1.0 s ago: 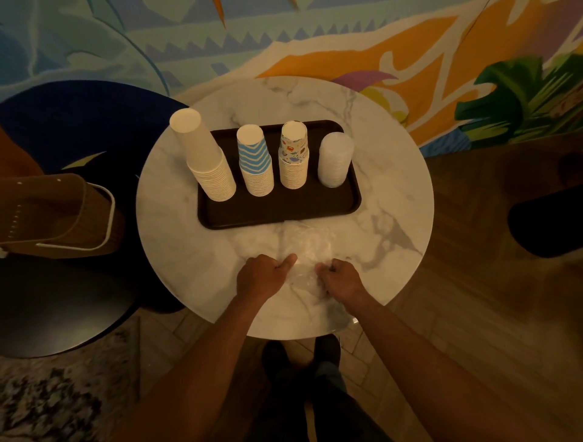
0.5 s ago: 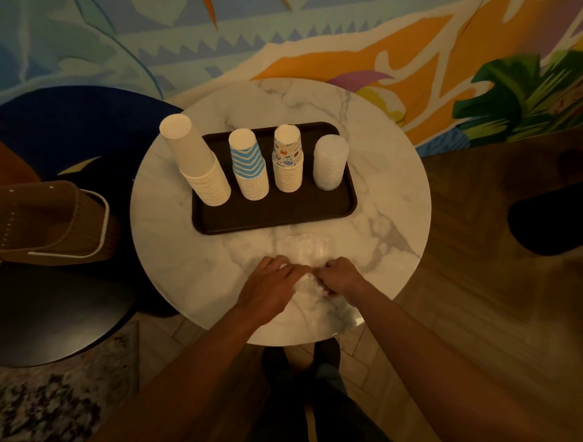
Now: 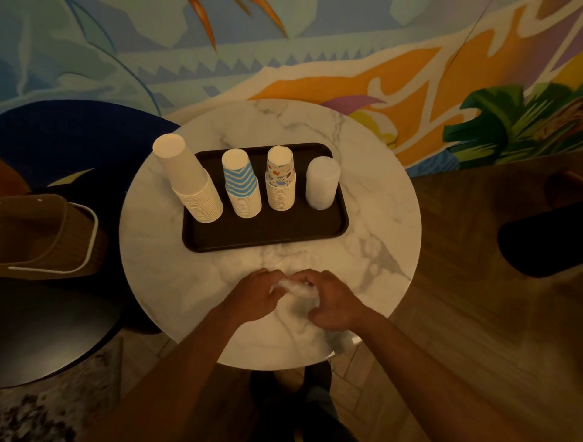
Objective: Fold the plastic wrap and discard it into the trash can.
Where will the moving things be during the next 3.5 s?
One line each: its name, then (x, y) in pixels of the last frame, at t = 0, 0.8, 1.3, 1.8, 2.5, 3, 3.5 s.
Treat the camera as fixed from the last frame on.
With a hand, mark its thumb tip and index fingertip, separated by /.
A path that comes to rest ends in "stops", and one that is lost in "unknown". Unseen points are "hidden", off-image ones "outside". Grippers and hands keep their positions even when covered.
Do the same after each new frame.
clear plastic wrap: (295, 288) (296, 274) (296, 284) (352, 285) (464, 273) (392, 278) (374, 277)
left hand: (286, 287)/(287, 283) (291, 270)/(275, 264) (295, 296)/(288, 282) (351, 287)/(348, 270) (455, 272)/(445, 275) (383, 284)/(380, 283) (375, 292)/(365, 276)
right hand: (312, 314)/(293, 282) (300, 278)/(312, 277) (302, 303)/(296, 270) (360, 283)/(359, 274) (471, 266)/(461, 259) (431, 279)/(425, 274) (420, 278)/(414, 277)

